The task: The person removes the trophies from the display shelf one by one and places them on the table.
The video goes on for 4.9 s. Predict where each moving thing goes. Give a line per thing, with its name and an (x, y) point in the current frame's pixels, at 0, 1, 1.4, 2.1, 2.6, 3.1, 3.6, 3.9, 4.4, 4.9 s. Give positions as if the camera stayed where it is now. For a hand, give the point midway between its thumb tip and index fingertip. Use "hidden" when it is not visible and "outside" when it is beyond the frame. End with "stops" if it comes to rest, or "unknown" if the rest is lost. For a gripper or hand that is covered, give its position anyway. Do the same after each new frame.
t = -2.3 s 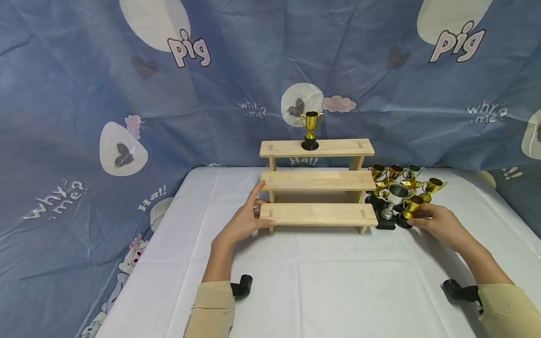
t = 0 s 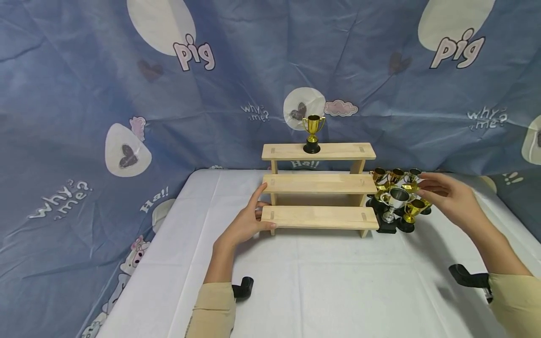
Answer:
right hand: (412, 183) (390, 172) (380, 168) (367, 165) (352, 160) (340, 152) (333, 146) (329, 145) (319, 140) (315, 138)

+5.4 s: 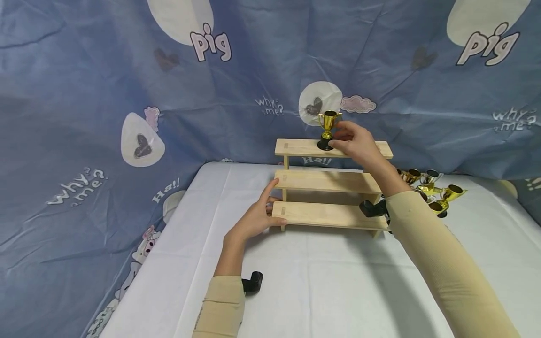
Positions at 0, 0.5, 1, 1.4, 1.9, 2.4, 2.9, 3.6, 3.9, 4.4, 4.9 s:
small gold trophy with black base: (328, 130) (328, 130) (328, 129) (330, 130) (336, 131) (343, 133) (347, 135) (354, 137) (357, 137) (367, 141) (373, 143)
right hand: (326, 133) (323, 132) (321, 136) (323, 136) (329, 137) (336, 139) (342, 141) (348, 143) (352, 144) (359, 147) (365, 150)

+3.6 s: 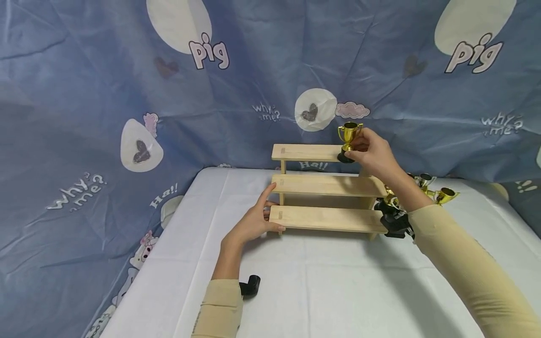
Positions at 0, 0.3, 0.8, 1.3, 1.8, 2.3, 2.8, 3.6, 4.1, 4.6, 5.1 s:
small gold trophy with black base: (348, 142) (351, 142) (361, 146) (367, 147) (374, 151) (381, 154) (387, 158) (403, 164) (414, 167) (427, 172) (440, 179)
right hand: (343, 147) (346, 148) (354, 151) (360, 154) (366, 156) (373, 160) (379, 165) (395, 170) (404, 172) (417, 177) (430, 184)

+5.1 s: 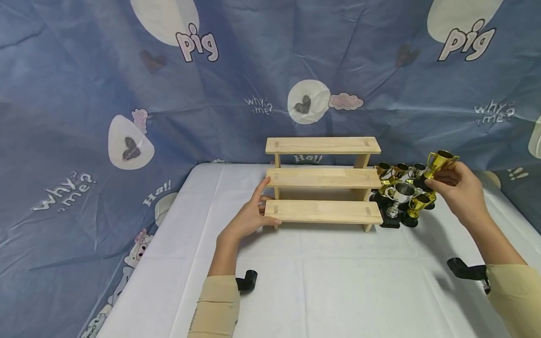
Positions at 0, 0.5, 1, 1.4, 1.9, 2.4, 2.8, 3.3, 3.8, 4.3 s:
small gold trophy with black base: (434, 170) (444, 175) (451, 179) (454, 182) (445, 193) (435, 202) (434, 206) stops
right hand: (423, 175) (432, 179) (438, 183) (441, 187) (434, 198) (426, 207) (425, 210) (426, 210) (426, 210) (432, 199)

